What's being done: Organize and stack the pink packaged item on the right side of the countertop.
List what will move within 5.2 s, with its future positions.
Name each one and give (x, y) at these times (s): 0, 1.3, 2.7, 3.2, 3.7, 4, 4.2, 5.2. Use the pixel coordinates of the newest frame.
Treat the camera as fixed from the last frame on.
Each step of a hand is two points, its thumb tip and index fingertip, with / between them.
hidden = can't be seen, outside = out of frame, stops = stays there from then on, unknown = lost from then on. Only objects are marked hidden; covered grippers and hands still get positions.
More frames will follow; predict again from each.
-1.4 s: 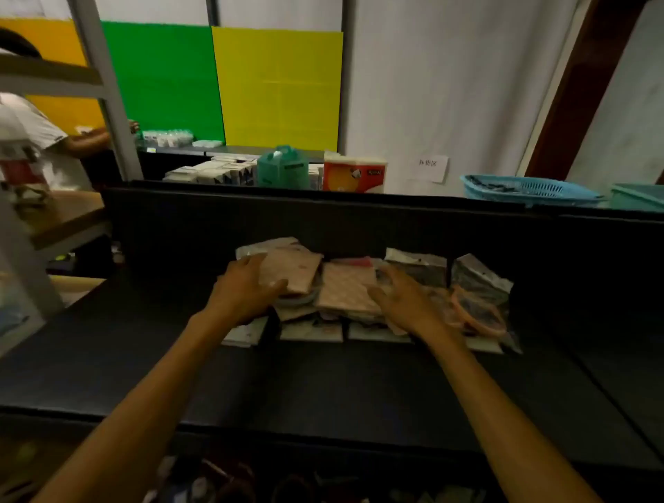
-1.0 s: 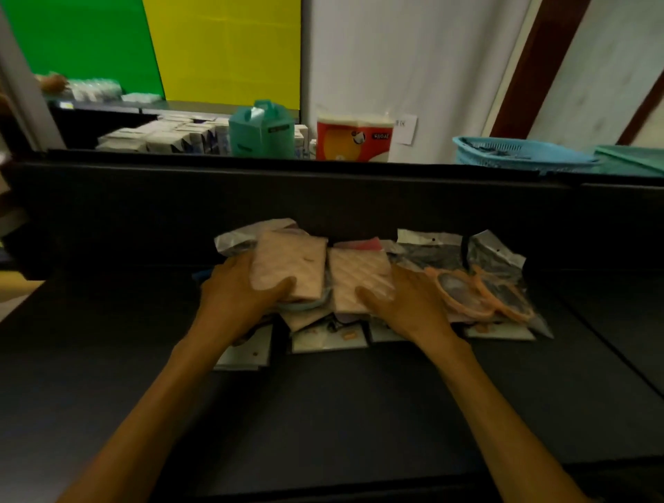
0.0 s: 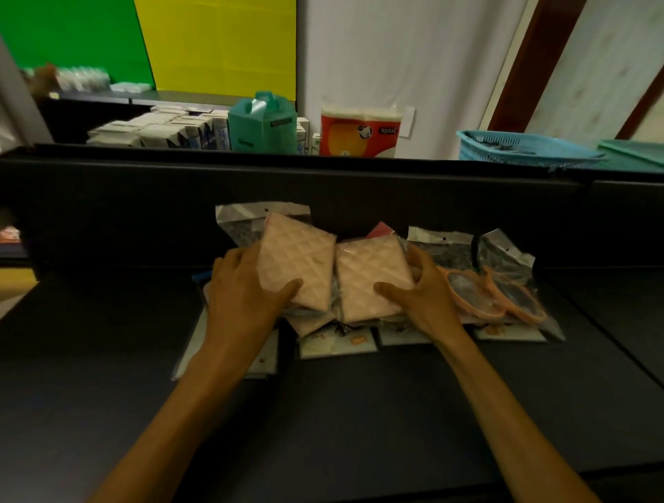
pink quilted packaged item: (297, 262) (419, 281) outside outside outside outside outside outside
pink quilted packaged item: (373, 277) (554, 312) outside outside outside outside outside hidden
left hand: (300, 281)/(258, 238) (426, 319)/(402, 257) outside outside outside outside outside outside
right hand: (374, 283)/(403, 240) (587, 329)/(607, 292) outside outside outside outside outside outside

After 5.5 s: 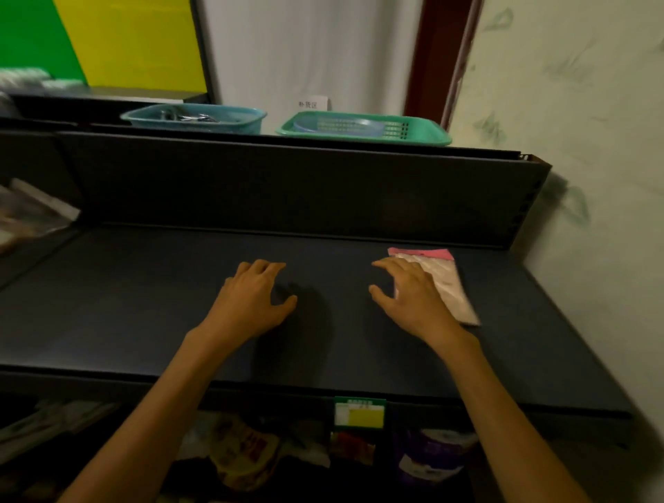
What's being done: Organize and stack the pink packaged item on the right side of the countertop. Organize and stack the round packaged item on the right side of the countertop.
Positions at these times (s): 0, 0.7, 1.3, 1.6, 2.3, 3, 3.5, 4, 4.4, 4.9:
bagged orange round mirror: hidden outside outside outside outside outside outside outside outside (46, 378)
left hand: (298, 295)/(284, 255) outside outside outside outside outside outside outside outside outside
right hand: (370, 285)/(373, 259) (36, 320)/(57, 285) outside outside outside/(29, 230) outside/(20, 241) outside/(20, 243) outside outside (37, 406)/(73, 382)

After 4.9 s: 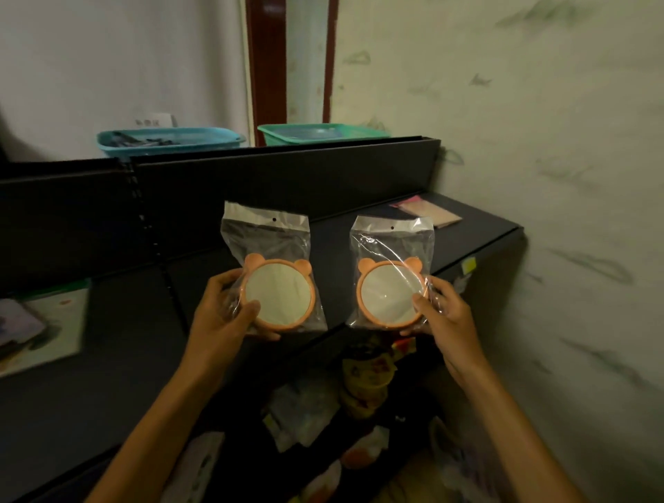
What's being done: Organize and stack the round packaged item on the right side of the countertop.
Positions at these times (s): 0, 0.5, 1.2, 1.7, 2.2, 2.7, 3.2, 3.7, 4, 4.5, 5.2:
bagged orange round mirror: (278, 295) (381, 266) (362, 219) (356, 219) (369, 216) (380, 219) stops
bagged orange round mirror: (391, 295) (475, 270) (408, 220) (386, 222) (389, 224) hidden hidden hidden hidden hidden hidden
left hand: (258, 301)/(245, 271) (372, 268)/(364, 244) (358, 220)/(346, 202) (355, 220)/(341, 205) (372, 217)/(355, 204) (384, 217)/(368, 206) (386, 220)/(363, 207) (362, 239)/(335, 224) (320, 280)/(287, 264) (189, 396)/(135, 377) outside
right hand: (416, 295)/(419, 277) (494, 272)/(497, 258) (421, 215)/(420, 205) (395, 215)/(393, 213) (405, 212)/(398, 200) (407, 208)/(400, 199) (411, 209)/(403, 198) (391, 217)/(380, 203) (357, 239)/(345, 224) (260, 306)/(243, 284) outside

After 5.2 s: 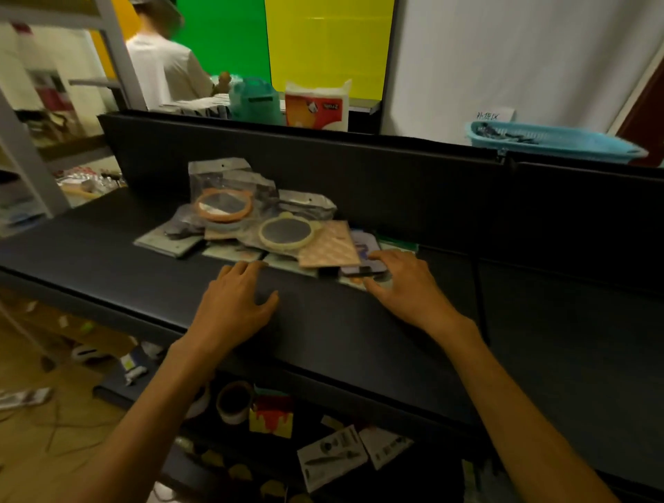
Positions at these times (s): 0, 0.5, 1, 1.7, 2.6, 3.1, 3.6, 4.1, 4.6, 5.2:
bagged cream round mirror: (286, 231) (286, 231) (284, 232) (281, 231) (291, 246) (452, 333) outside outside outside outside
pink quilted packaged item: (330, 245) (330, 245) (327, 245) (351, 250) (382, 280) (620, 434) outside outside outside outside
left hand: (279, 290)/(264, 259) (279, 236)/(269, 217) (279, 237)/(276, 212) (269, 226)/(266, 200) (278, 237)/(281, 210) (426, 323)/(444, 290) outside outside outside outside
right hand: (364, 277)/(367, 250) (333, 249)/(347, 228) (307, 248)/(337, 227) (344, 251)/(369, 240) (388, 290)/(415, 269) (662, 478)/outside outside outside outside outside

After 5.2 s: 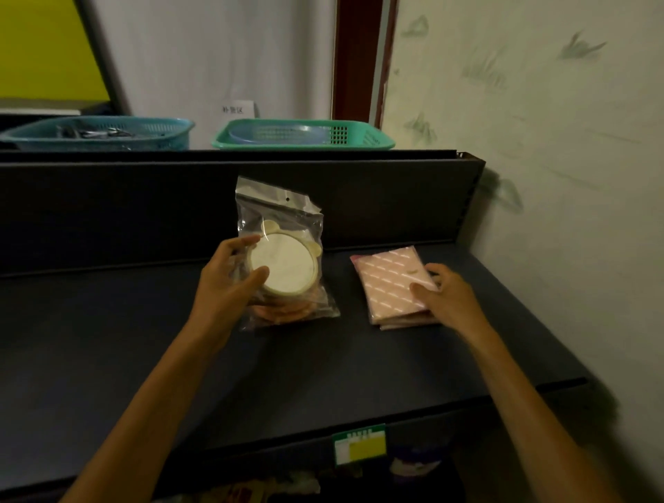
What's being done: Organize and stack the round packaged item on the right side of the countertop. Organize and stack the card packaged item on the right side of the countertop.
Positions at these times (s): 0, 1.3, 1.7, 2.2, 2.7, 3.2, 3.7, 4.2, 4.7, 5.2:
bagged cream round mirror: (282, 263) (284, 281) (290, 275) stops
left hand: (264, 270)/(258, 237) (272, 284)/(253, 252) (224, 303)/(203, 262) (23, 378)/(2, 328) outside outside outside outside outside outside
right hand: (413, 284)/(423, 263) (357, 279)/(357, 255) (329, 271)/(325, 246) (156, 322)/(160, 286) outside outside outside outside outside outside

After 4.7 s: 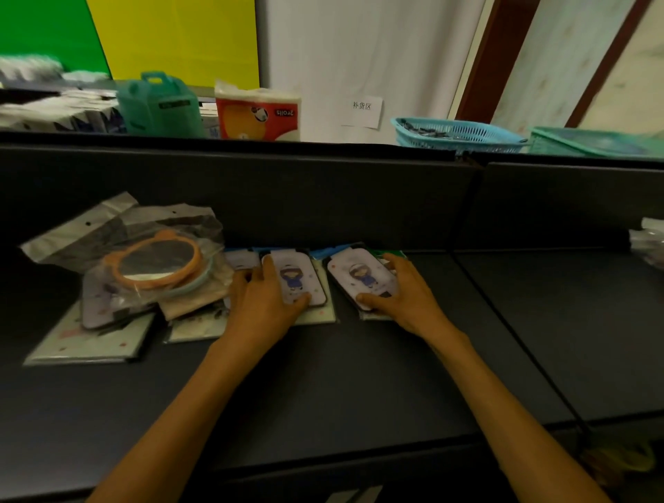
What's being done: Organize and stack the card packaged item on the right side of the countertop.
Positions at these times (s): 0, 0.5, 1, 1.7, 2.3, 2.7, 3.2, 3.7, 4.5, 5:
purple cartoon card package: (297, 277) (303, 276) (326, 273) (610, 357) outside (661, 279) (599, 259) (598, 262) (625, 276) (625, 281)
purple cartoon card package: (362, 276) (377, 287) (432, 304) outside outside outside (655, 278) (642, 285) outside hidden
left hand: (308, 293)/(264, 251) (306, 297)/(276, 252) (318, 292)/(309, 260) (616, 386)/(590, 315) outside outside/(645, 251) (607, 274)/(584, 235) (612, 277)/(585, 240) (647, 283)/(608, 257) (640, 290)/(601, 265)
right hand: (357, 297)/(385, 253) (379, 296)/(393, 273) (454, 321)/(462, 300) outside outside outside outside (655, 288)/(646, 267) outside outside

